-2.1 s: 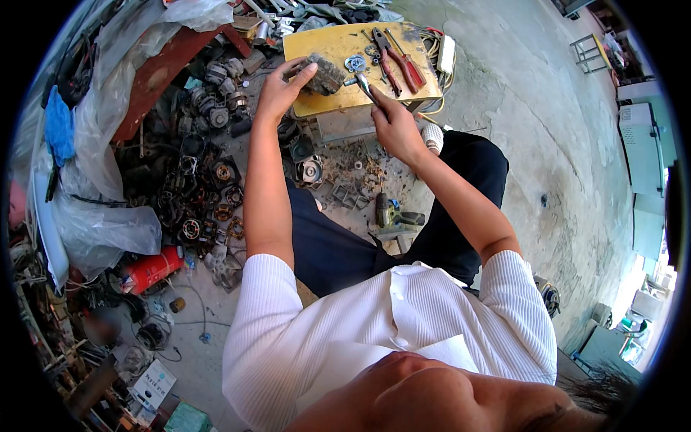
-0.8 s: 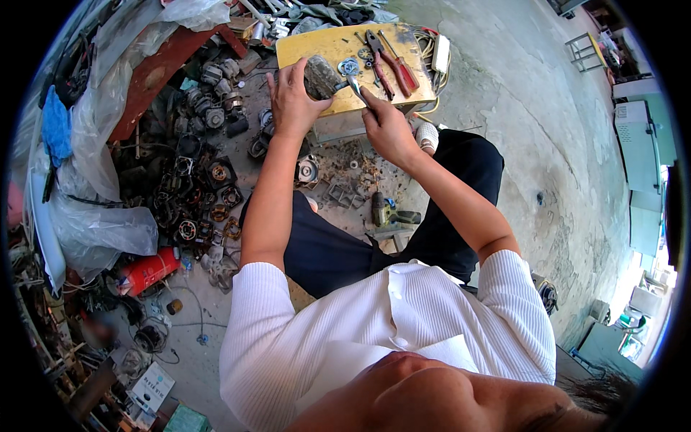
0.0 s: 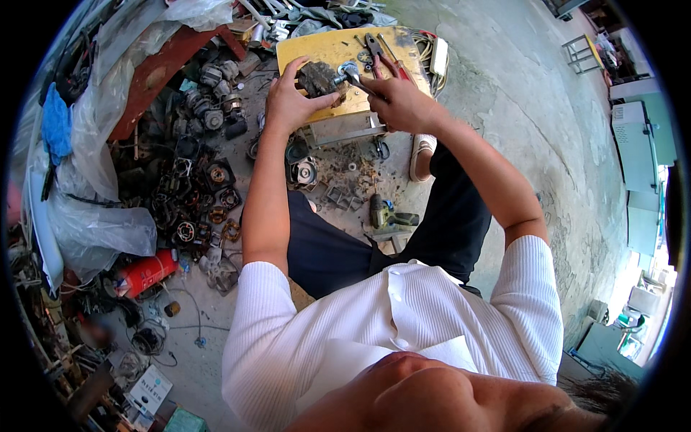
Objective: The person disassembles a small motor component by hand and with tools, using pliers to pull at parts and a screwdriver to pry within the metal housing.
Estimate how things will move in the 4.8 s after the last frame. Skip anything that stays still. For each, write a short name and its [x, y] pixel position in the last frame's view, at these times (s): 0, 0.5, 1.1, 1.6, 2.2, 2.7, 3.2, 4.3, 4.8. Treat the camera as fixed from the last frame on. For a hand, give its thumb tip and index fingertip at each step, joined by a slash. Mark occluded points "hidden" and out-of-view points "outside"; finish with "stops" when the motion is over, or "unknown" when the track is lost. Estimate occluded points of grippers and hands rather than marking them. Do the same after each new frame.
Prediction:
ratchet wrench with black grip: [365, 87] [359, 66] [336, 53] [333, 49] [333, 57] [333, 78] [326, 54] [368, 83] [360, 91]
left hand: [336, 98]/[308, 60] [331, 83]/[313, 66] [317, 70]/[299, 64] [332, 94]/[302, 61] [327, 98]/[303, 60] stops
right hand: [372, 98]/[358, 86] [351, 61]/[361, 72] [324, 54]/[328, 58] [330, 49]/[331, 54] [343, 72]/[338, 68] [339, 93]/[334, 64] [326, 50]/[331, 59] [375, 80]/[366, 61] [364, 98]/[353, 85]

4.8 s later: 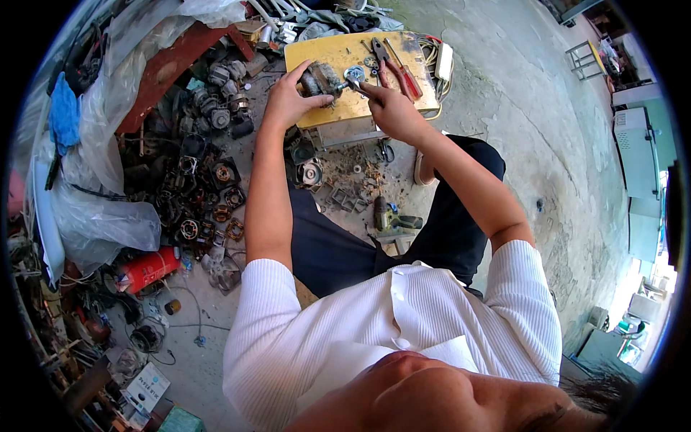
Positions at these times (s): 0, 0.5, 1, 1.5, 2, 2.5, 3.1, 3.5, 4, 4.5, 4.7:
ratchet wrench with black grip: [366, 93] [368, 93] [365, 86] [360, 98] [368, 94] [363, 94] [421, 66] stops
left hand: [332, 101]/[308, 62] [332, 101]/[308, 62] [330, 101]/[309, 62] [331, 100]/[309, 62] [328, 100]/[305, 63] [327, 101]/[305, 64] [322, 82]/[294, 58] [265, 62]/[251, 54] [258, 74]/[239, 64] [245, 85]/[229, 70] [251, 84]/[238, 70]
right hand: [370, 100]/[359, 87] [360, 91]/[369, 98] [358, 90]/[367, 96] [361, 115]/[359, 87] [363, 92]/[358, 91] [364, 102]/[361, 96] [417, 69]/[416, 62] [422, 53]/[423, 51] [438, 44]/[444, 35] [466, 125]/[470, 118] [459, 163]/[464, 162]

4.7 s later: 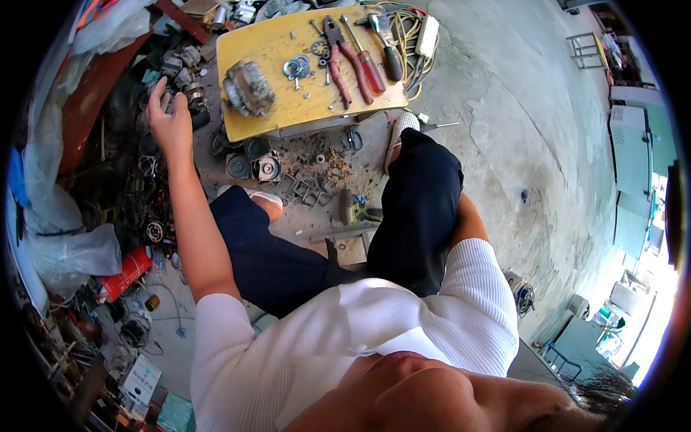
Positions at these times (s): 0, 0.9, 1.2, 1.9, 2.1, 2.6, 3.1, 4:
long black-handled screwdriver: [436, 126] [436, 126] [436, 126] [438, 131] [435, 132] [440, 139] [529, 35] [263, 41]
left hand: [180, 91]/[166, 75] [191, 81]/[180, 68] [195, 80]/[185, 66] [176, 79]/[166, 72] [173, 82]/[164, 75] [183, 82]/[171, 72] [258, 127]/[228, 77] [270, 118]/[234, 70]
right hand: [437, 150]/[443, 148] [433, 141]/[441, 127] [440, 133]/[445, 122] [409, 146]/[419, 141] [410, 145]/[418, 145] [429, 148]/[432, 154] [505, 35]/[501, 37] [285, 71]/[295, 72]

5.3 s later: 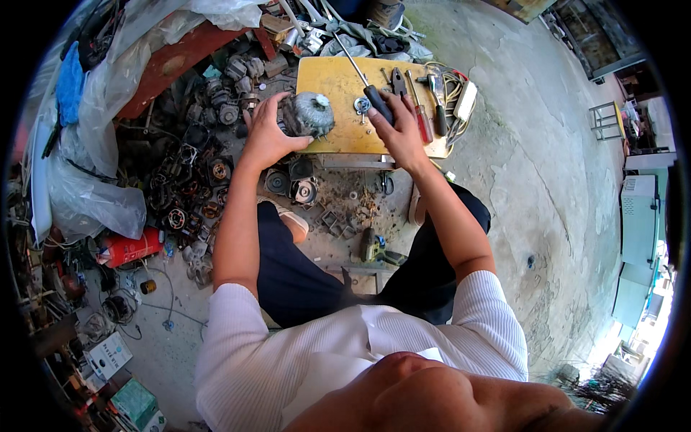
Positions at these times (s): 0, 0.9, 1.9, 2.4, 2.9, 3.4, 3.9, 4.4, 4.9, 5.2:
long black-handled screwdriver: [366, 84] [376, 144] [350, 155] [352, 155] [351, 154] [354, 155] [356, 154] [351, 145] [377, 112] [396, 97]
small round whitish cap: [322, 100] [330, 106] [320, 103] [319, 103] [319, 102] [320, 102] [321, 101] [330, 93] [349, 81] [349, 81]
left hand: [306, 140]/[286, 96] [322, 135]/[299, 87] [323, 125]/[291, 91] [320, 125]/[288, 89] [319, 124]/[292, 92] [324, 124]/[294, 92] [323, 125]/[292, 91] [331, 122]/[298, 93] [337, 136]/[305, 96] [333, 138]/[303, 93]
right hand: [367, 112]/[373, 94] [390, 165]/[385, 143] [358, 168]/[347, 148] [362, 169]/[349, 148] [360, 164]/[348, 146] [361, 165]/[348, 145] [365, 163]/[350, 145] [354, 155]/[346, 135] [375, 124]/[373, 110] [399, 117]/[399, 92]

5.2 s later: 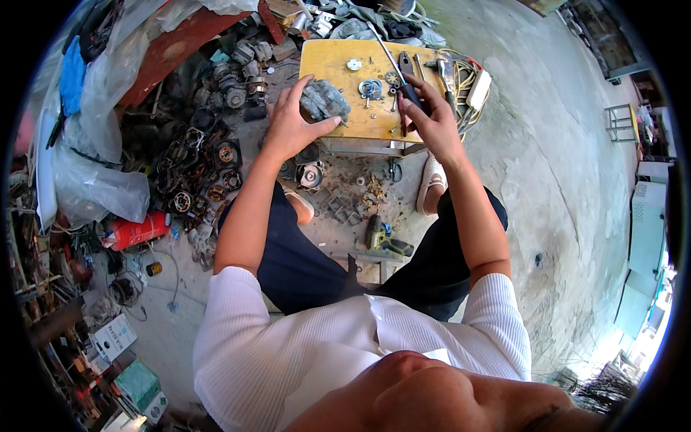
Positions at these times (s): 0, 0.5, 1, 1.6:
long black-handled screwdriver: [403, 81] [462, 79] [432, 85] [432, 85]
left hand: [337, 122]/[307, 76] [335, 117]/[304, 77] [339, 120]/[306, 78] [290, 77]/[281, 72]
right hand: [405, 101]/[406, 77] [461, 92]/[469, 80] [446, 88]/[450, 79] [442, 88]/[446, 84]

